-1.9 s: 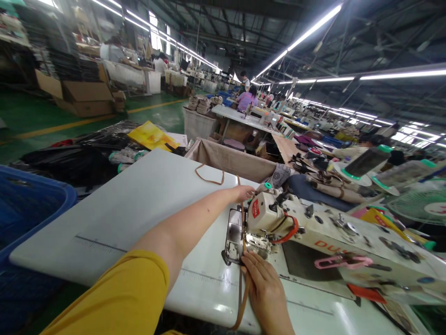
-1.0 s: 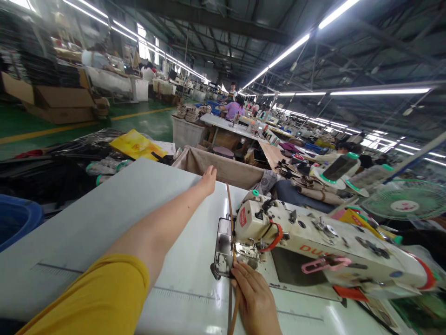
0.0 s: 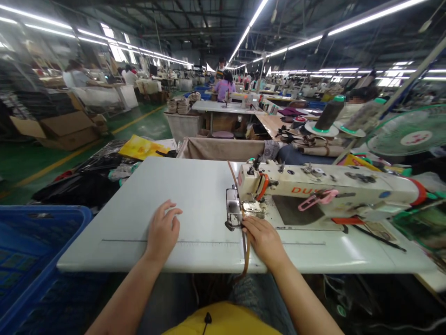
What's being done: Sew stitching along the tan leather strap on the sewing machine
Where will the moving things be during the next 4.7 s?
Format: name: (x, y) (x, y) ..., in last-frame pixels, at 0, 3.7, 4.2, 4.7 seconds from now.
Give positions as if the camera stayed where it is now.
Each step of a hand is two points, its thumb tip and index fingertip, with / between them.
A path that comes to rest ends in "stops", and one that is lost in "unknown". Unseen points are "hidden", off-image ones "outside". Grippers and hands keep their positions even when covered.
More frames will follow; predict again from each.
tan leather strap: (243, 218) (246, 222) (246, 221) (247, 226)

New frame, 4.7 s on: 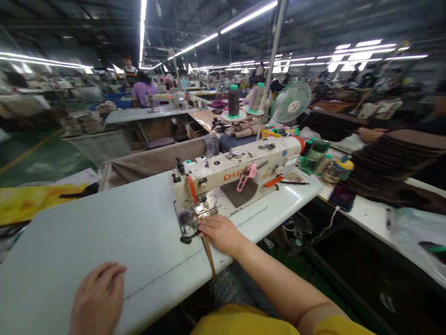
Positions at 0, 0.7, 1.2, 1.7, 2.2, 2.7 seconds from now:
tan leather strap: (201, 228) (195, 221) (193, 223) (192, 224) (193, 227) (194, 227)
left hand: (118, 274)/(123, 269) (113, 274)/(122, 268) (108, 276)/(120, 269) (106, 278)/(116, 273) (103, 280)/(113, 276) (105, 281)/(114, 278)

